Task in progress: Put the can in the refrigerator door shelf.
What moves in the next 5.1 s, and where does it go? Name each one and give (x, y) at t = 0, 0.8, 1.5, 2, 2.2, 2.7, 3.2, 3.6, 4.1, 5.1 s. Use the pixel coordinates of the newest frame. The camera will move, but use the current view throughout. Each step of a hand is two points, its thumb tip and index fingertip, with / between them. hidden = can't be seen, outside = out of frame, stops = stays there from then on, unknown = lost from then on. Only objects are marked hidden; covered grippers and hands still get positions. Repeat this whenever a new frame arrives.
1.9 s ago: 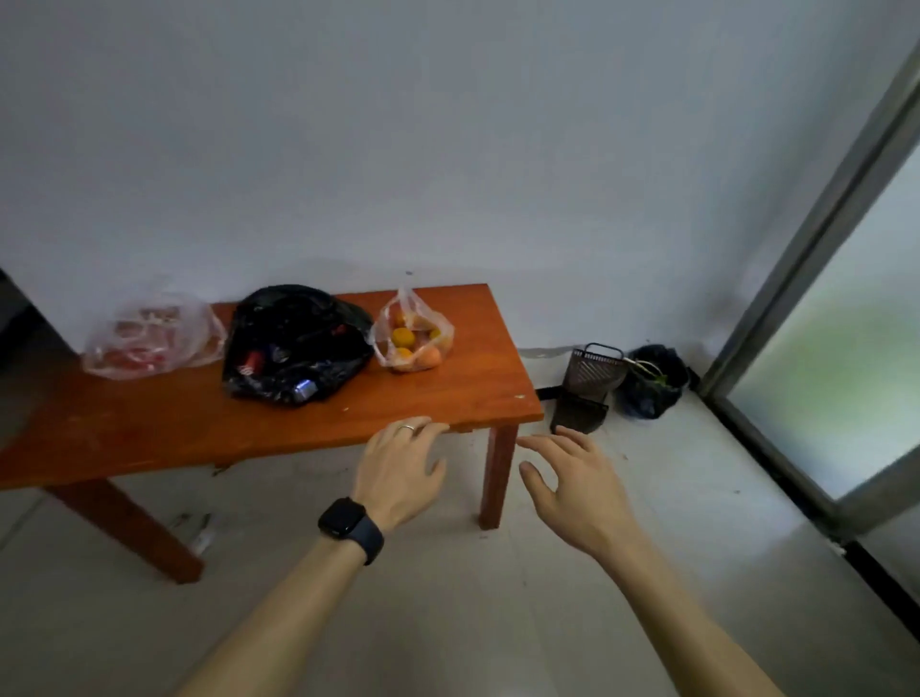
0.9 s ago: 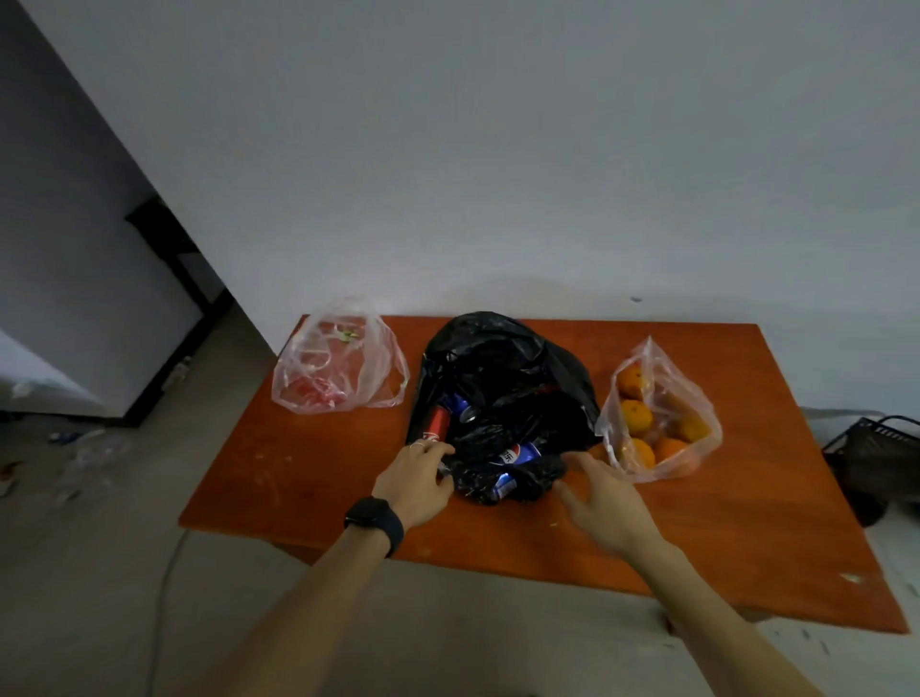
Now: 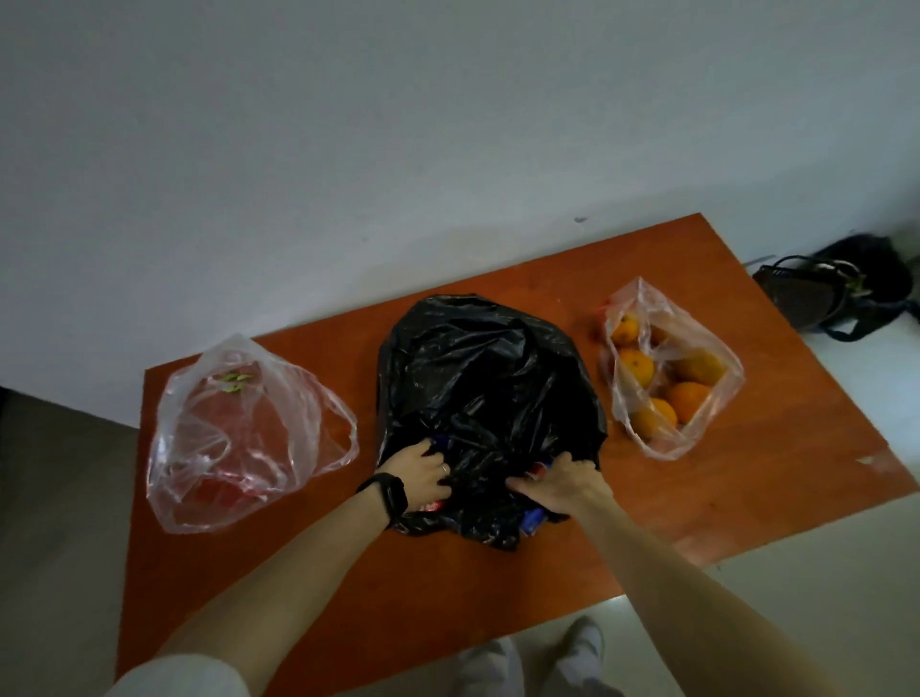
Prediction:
red Coca-Cola can: (431, 502) (504, 438) hidden hidden hidden hidden hidden hidden hidden hidden
blue Pepsi can: (535, 497) (596, 469) hidden hidden hidden hidden hidden hidden hidden hidden
left hand: (421, 480)/(443, 475) (523, 479)/(505, 410) unknown
right hand: (506, 478)/(562, 466) (566, 498)/(604, 428) unknown

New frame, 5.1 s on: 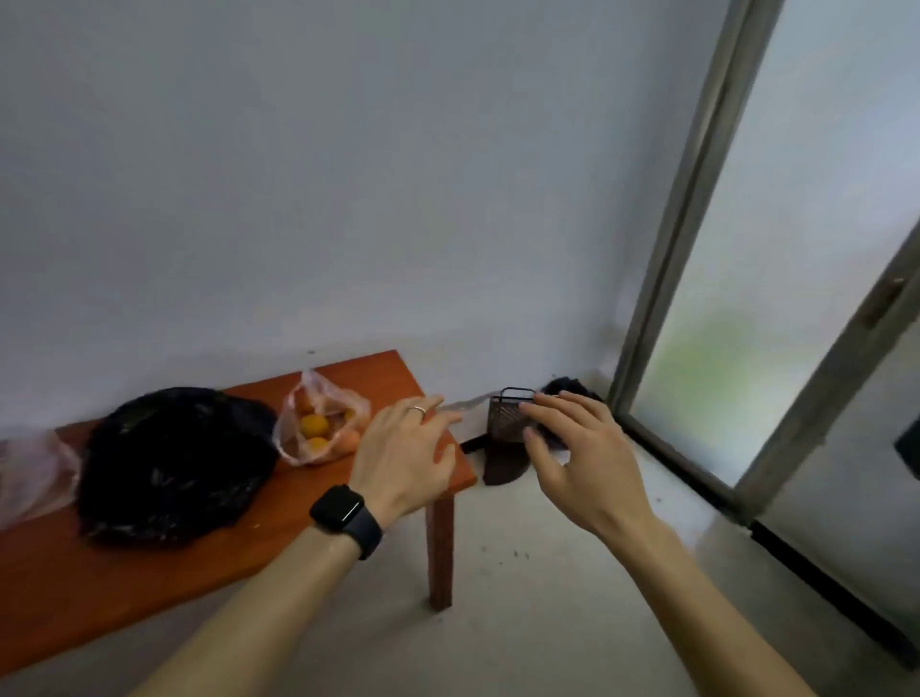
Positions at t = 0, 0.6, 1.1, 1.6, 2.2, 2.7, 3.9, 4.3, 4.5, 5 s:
blue Pepsi can: hidden (141, 480) (141, 480) (141, 480) (141, 480) (150, 481) (299, 348) (528, 319) (720, 290) outside
red Coca-Cola can: hidden hidden hidden hidden (216, 423) hidden (291, 359) (552, 361) (837, 334) outside
black plastic bag: (175, 464) (175, 464) (175, 464) (182, 461) (191, 471) (206, 487) (206, 444) stops
left hand: (450, 446)/(457, 414) (149, 483)/(154, 459) (108, 487)/(125, 466) (105, 420)/(130, 395) (130, 426)/(158, 413) (119, 480)/(153, 454) (298, 361)/(312, 330) (546, 338)/(571, 277) (757, 309)/(789, 225) outside
right hand: (531, 433)/(524, 407) (226, 456)/(221, 441) (181, 466)/(185, 452) (186, 423)/(201, 407) (224, 414)/(219, 399) (219, 433)/(218, 418) (291, 368)/(346, 343) (554, 360)/(660, 328) (843, 319)/outside unknown

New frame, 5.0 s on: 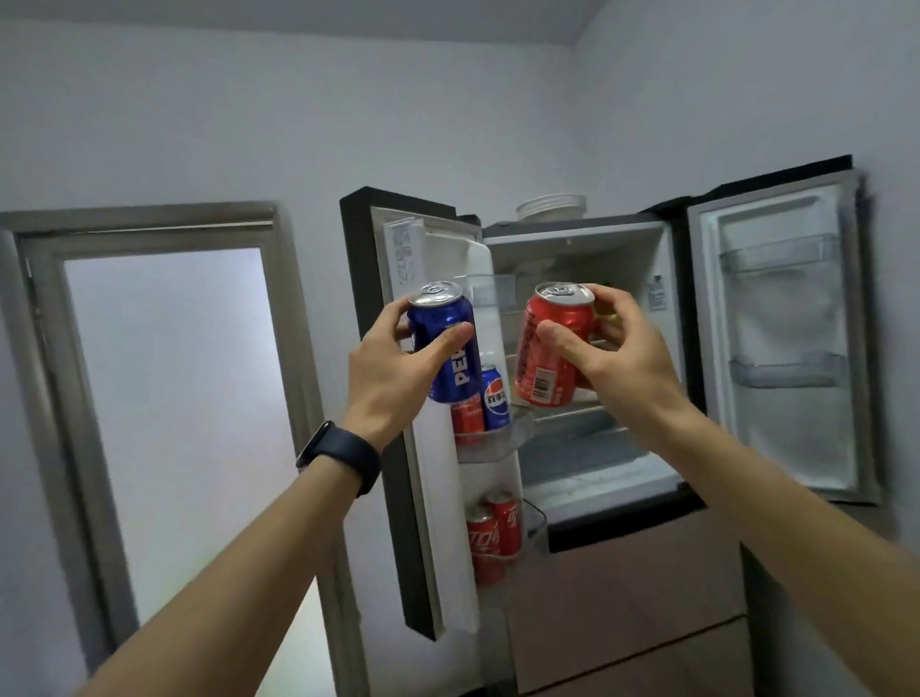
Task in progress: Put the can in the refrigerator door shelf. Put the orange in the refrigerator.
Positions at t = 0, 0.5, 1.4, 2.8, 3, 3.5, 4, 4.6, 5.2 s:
blue Pepsi can: (446, 342) (466, 225) (458, 270) (452, 281) stops
red Coca-Cola can: (553, 343) (538, 229) (475, 269) stops
left hand: (463, 331)/(426, 294) (476, 204)/(443, 193) (471, 261)/(443, 240) (382, 435)/(359, 400) outside/(181, 682) unknown
right hand: (548, 326)/(577, 282) (541, 208)/(559, 193) (474, 270)/(473, 250) (452, 403)/(431, 379) (350, 609)/(321, 581) unknown

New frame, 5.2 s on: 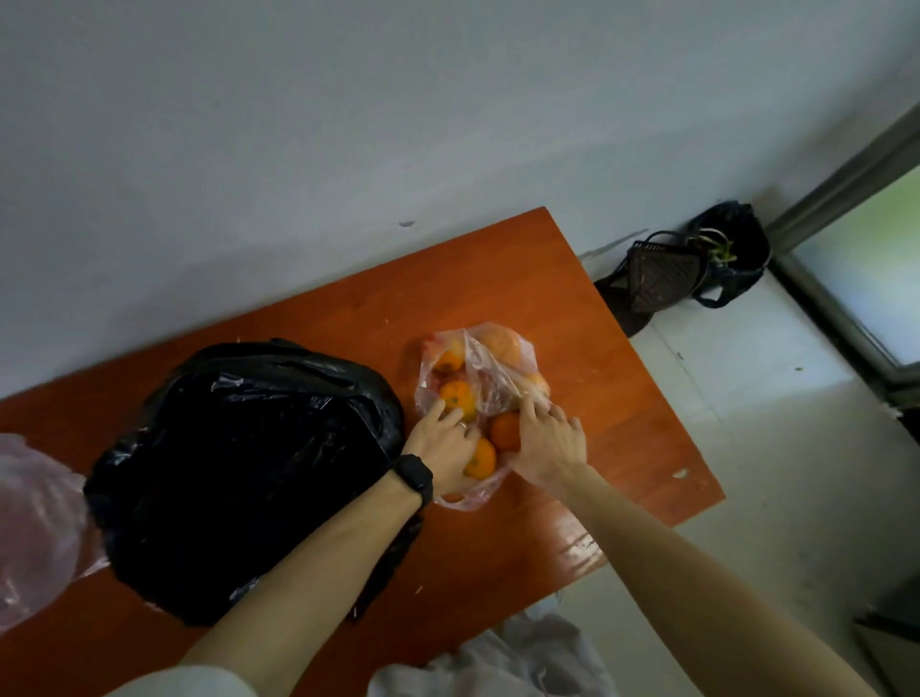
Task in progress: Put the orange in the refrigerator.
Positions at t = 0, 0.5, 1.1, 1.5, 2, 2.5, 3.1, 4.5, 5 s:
yellowish orange: (479, 457) (492, 387) outside hidden hidden hidden hidden hidden hidden
reddish orange: (507, 431) (562, 397) outside hidden hidden hidden hidden hidden hidden
left hand: (480, 474)/(464, 429) (507, 424)/(490, 362) outside unknown
right hand: (500, 456)/(524, 396) (545, 433)/(588, 371) outside unknown

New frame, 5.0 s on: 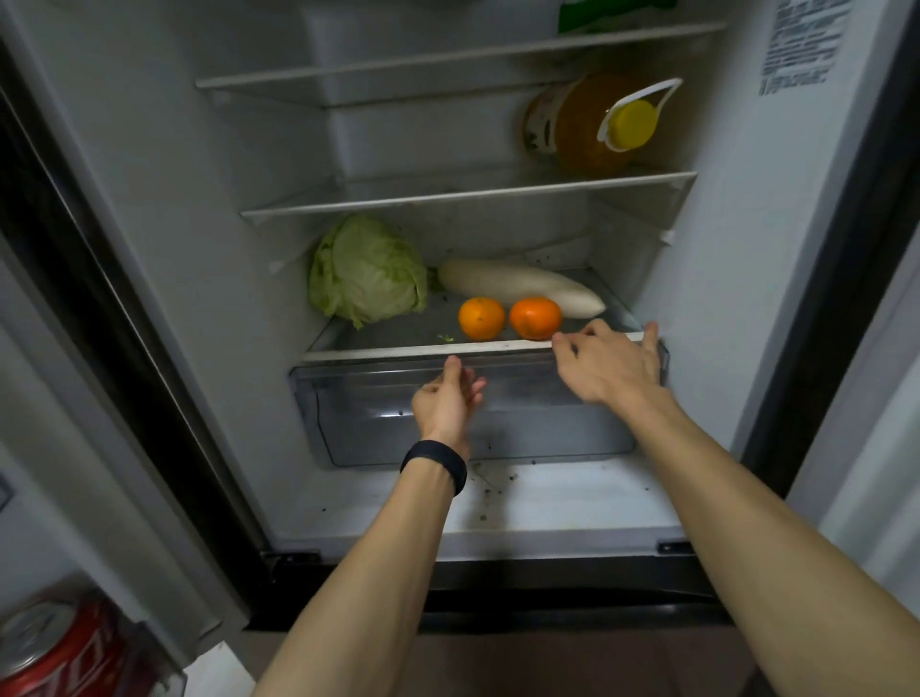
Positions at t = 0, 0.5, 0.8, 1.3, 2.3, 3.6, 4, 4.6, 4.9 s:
yellowish orange: (482, 318) (482, 318) (482, 318) (482, 318) (479, 315) (392, 413) (389, 422) stops
reddish orange: (535, 318) (535, 318) (535, 318) (535, 318) (531, 314) (416, 419) (418, 416) (429, 400) (420, 412)
clear refrigerator drawer: (482, 410) (485, 440) (484, 472) (478, 519) (480, 510) stops
left hand: (456, 360)/(466, 369) (452, 394)/(460, 404) (449, 422)/(456, 436) (442, 479)/(450, 494) (484, 325)/(458, 285) (390, 424)/(385, 394) (386, 428)/(380, 408) (382, 431)/(379, 401) (382, 435)/(379, 403)
right hand: (561, 331)/(565, 347) (557, 441)/(565, 433) (576, 419)/(568, 424) (582, 477)/(559, 487) (519, 321)/(544, 292) (413, 438)/(421, 396) (410, 433)/(417, 394) (416, 422)/(431, 374) (412, 428)/(422, 393)

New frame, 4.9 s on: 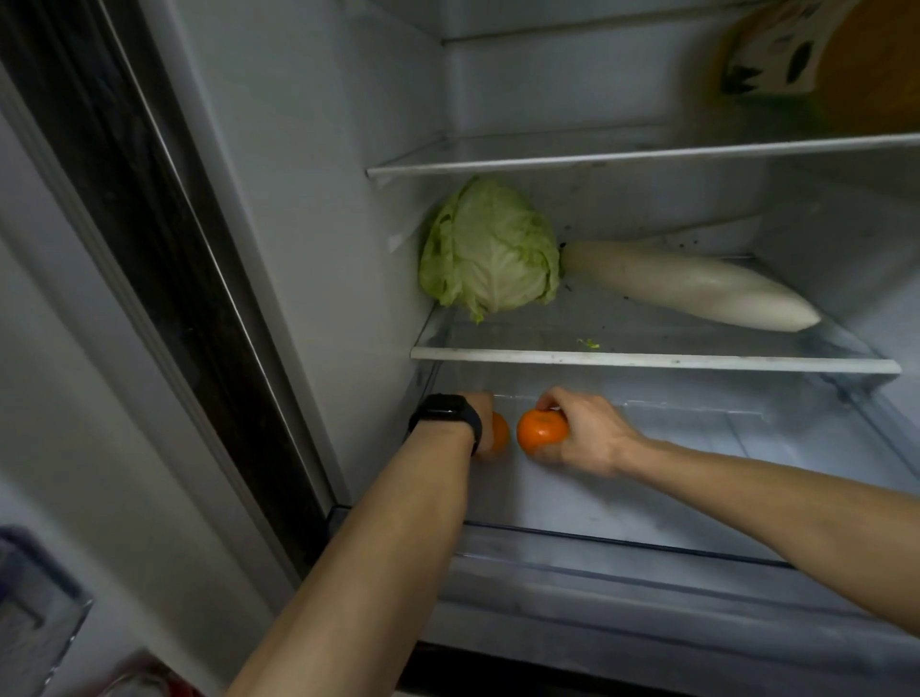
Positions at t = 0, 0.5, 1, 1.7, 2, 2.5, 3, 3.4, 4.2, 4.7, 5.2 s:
yellowish orange: (494, 433) (496, 436) (483, 525) hidden hidden hidden hidden hidden hidden hidden hidden
left hand: (492, 452)/(483, 410) (489, 450)/(473, 425) (526, 448)/(540, 371) unknown
right hand: (534, 451)/(542, 406) (574, 469)/(567, 425) (633, 463)/(609, 436) unknown

